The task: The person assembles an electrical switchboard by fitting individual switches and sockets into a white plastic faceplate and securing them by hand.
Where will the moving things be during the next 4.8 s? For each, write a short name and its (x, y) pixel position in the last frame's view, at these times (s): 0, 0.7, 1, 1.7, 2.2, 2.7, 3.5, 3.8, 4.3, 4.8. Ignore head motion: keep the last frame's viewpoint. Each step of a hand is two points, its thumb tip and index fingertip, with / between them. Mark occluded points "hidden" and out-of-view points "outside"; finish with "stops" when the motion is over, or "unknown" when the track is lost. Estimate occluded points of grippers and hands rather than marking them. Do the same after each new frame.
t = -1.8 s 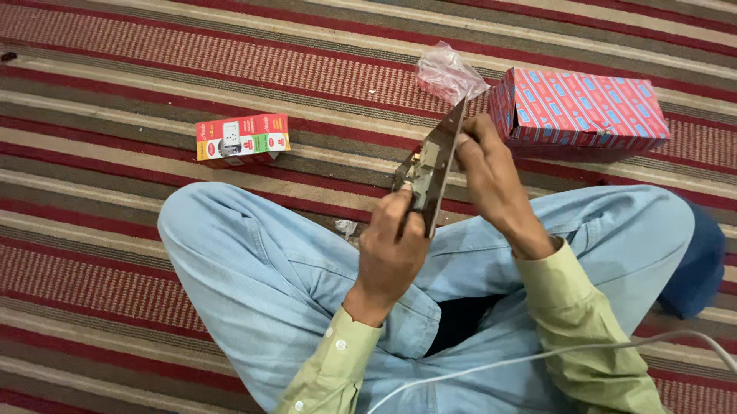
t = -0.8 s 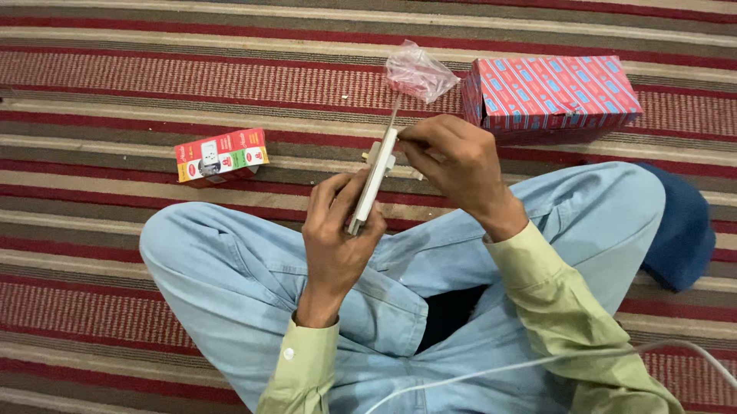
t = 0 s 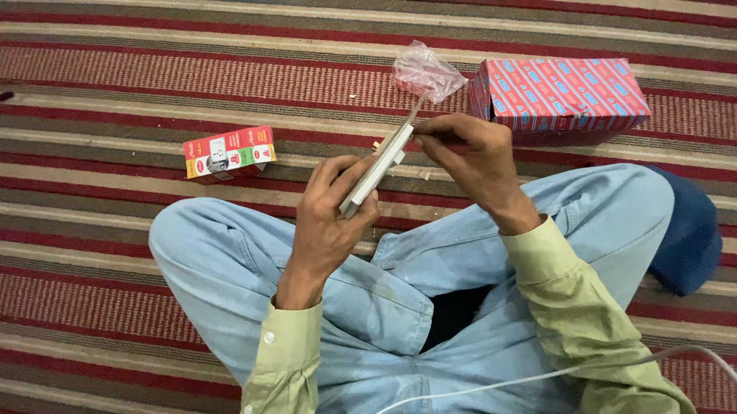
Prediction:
white faceplate with switch-socket module: (382, 164) (386, 163) (388, 170) (416, 165) (365, 147) (240, 93) (223, 115) (243, 121) (342, 152) (339, 189)
left hand: (375, 190)/(378, 155) (376, 191)/(379, 157) (382, 196)/(384, 161) (412, 207)/(407, 167) (371, 187)/(356, 152) (188, 114)/(161, 78) (170, 122)/(151, 99) (194, 123)/(166, 101) (329, 130)/(286, 80) (355, 208)/(348, 165)
right hand: (418, 137)/(417, 128) (418, 138)/(415, 137) (410, 148)/(415, 143) (438, 133)/(427, 143) (444, 116)/(436, 132) (328, 232)/(316, 212) (319, 185)/(323, 180) (334, 194)/(342, 185) (387, 130)/(382, 125) (365, 184)/(359, 175)

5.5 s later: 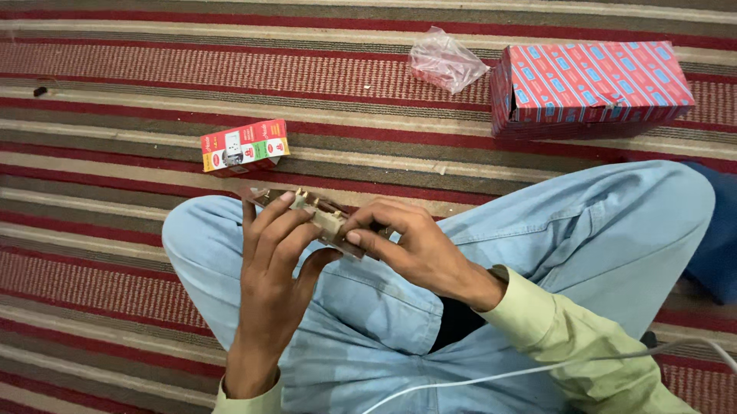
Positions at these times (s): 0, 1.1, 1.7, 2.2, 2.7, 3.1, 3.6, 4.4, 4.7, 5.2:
white faceplate with switch-socket module: (320, 219) (340, 177) (352, 182) (352, 185) (354, 183) (356, 167) (357, 167) (379, 152) (381, 147) (383, 145)
left hand: (335, 247)/(317, 230) (350, 184)/(330, 177) (341, 197)/(341, 180) (352, 198)/(337, 186) (344, 196)/(339, 187) (354, 182)/(351, 165) (351, 179)/(360, 155) (356, 195)/(371, 144) (356, 194)/(373, 146) (364, 194)/(374, 145)
right hand: (349, 236)/(346, 233) (412, 197)/(418, 187) (363, 192)/(360, 159) (361, 195)/(359, 165) (356, 193)/(354, 170) (365, 185)/(373, 179) (370, 176)/(372, 167) (386, 155)/(378, 156) (394, 148)/(379, 156) (389, 153)/(378, 165)

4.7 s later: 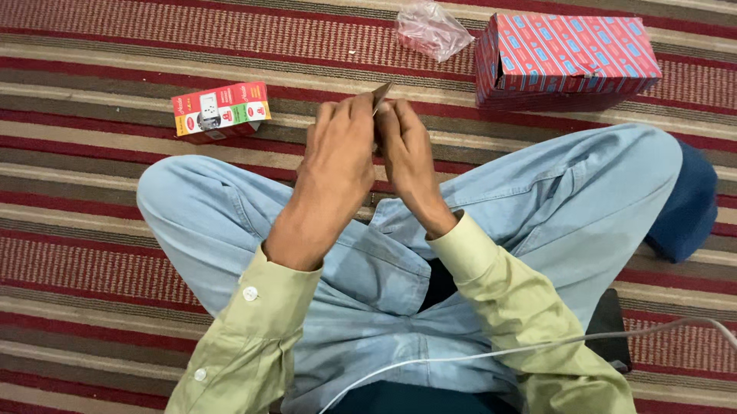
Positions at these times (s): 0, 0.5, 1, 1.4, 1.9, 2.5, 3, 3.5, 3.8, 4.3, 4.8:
white faceplate with switch-socket module: (377, 106) (378, 105) (373, 106) (370, 105) (376, 97) (372, 92) (376, 95) (367, 99) (364, 103) (359, 105) (356, 108)
left hand: (351, 155)/(369, 105) (358, 156)/(369, 105) (358, 144)/(366, 103) (351, 139)/(364, 95) (352, 152)/(366, 99) (353, 142)/(366, 100) (355, 141)/(364, 97) (351, 125)/(358, 98) (338, 137)/(356, 100) (339, 123)/(351, 103) (339, 121)/(348, 107)
right hand: (390, 108)/(373, 117) (385, 113)/(372, 127) (372, 115)/(372, 117) (375, 112)/(373, 112) (376, 109)/(371, 119) (378, 108)/(371, 108) (380, 108)/(368, 115) (366, 111)/(371, 105) (367, 104)/(362, 112) (385, 114)/(380, 117) (367, 107)/(370, 103)

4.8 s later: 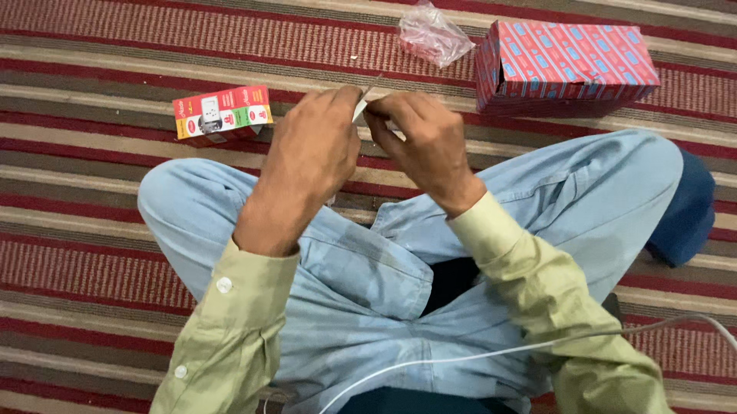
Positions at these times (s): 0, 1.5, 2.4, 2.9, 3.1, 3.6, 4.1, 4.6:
white faceplate with switch-socket module: (360, 107) (358, 110) (356, 109) (363, 112) (363, 113) (364, 103) (356, 100) (330, 118)
left hand: (343, 120)/(351, 106) (345, 129)/(358, 104) (341, 125)/(355, 103) (349, 131)/(360, 109) (347, 133)/(358, 109) (337, 128)/(355, 109) (349, 112)/(343, 106) (338, 96)/(348, 88)
right hand: (372, 106)/(375, 102) (372, 112)/(371, 100) (366, 113)/(366, 107) (366, 122)/(369, 115) (367, 121)/(370, 114) (371, 112)/(374, 120) (370, 110)/(372, 101) (370, 88)/(370, 74)

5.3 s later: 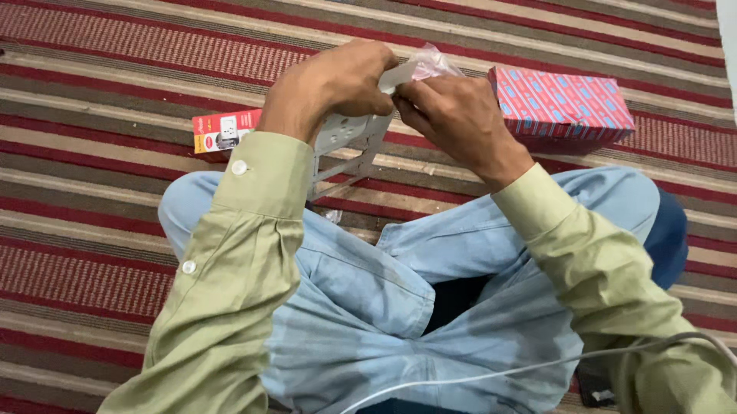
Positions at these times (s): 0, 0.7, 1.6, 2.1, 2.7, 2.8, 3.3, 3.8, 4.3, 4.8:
white faceplate with switch-socket module: (351, 129) (351, 133) (388, 133) (405, 135) (408, 137) (408, 136) (414, 135) (413, 140) (395, 128) (392, 129)
left hand: (379, 105)/(384, 106) (382, 116)/(393, 101) (380, 156)/(388, 127) (399, 150)/(404, 132) (403, 152)/(406, 126) (402, 153)/(406, 129) (400, 155)/(407, 139) (408, 152)/(407, 137) (398, 143)/(395, 123) (391, 143)/(393, 125)
right hand: (398, 101)/(409, 99) (396, 117)/(400, 107) (396, 134)/(395, 138) (415, 140)/(410, 145) (414, 140)/(418, 133) (417, 138)/(417, 134) (414, 139)/(409, 149) (418, 146)/(420, 138) (410, 131)/(412, 127) (407, 133)/(408, 124)

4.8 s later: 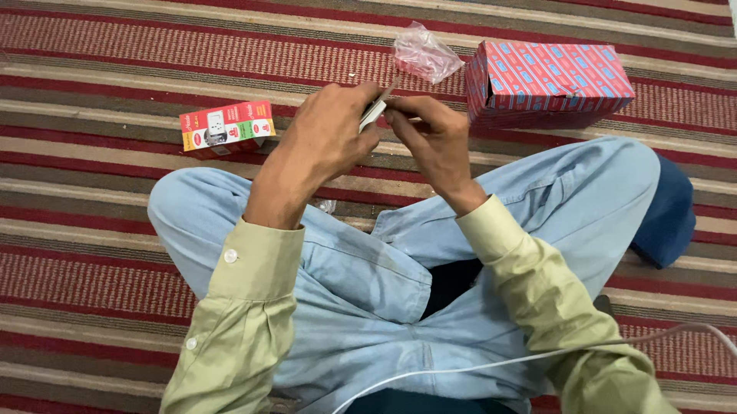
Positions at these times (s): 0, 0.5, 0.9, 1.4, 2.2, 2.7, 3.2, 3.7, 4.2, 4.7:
white faceplate with switch-socket module: (373, 113) (382, 121) (388, 121) (386, 120) (332, 139) (325, 150) (310, 146) (309, 146) (306, 144) (301, 147)
left hand: (372, 127)/(374, 109) (386, 135)/(384, 117) (385, 138)/(387, 115) (370, 134)/(378, 117) (335, 160)/(333, 131) (341, 162)/(342, 153) (332, 168)/(332, 168) (330, 161)/(330, 162) (330, 159)/(331, 160) (324, 161)/(331, 165)
right hand: (390, 116)/(389, 106) (396, 129)/(397, 118) (397, 126)/(399, 124) (402, 109)/(391, 127) (406, 181)/(404, 178) (385, 152)/(387, 144) (347, 161)/(342, 154) (344, 164)/(336, 157) (345, 161)/(341, 152) (343, 164)/(340, 159)

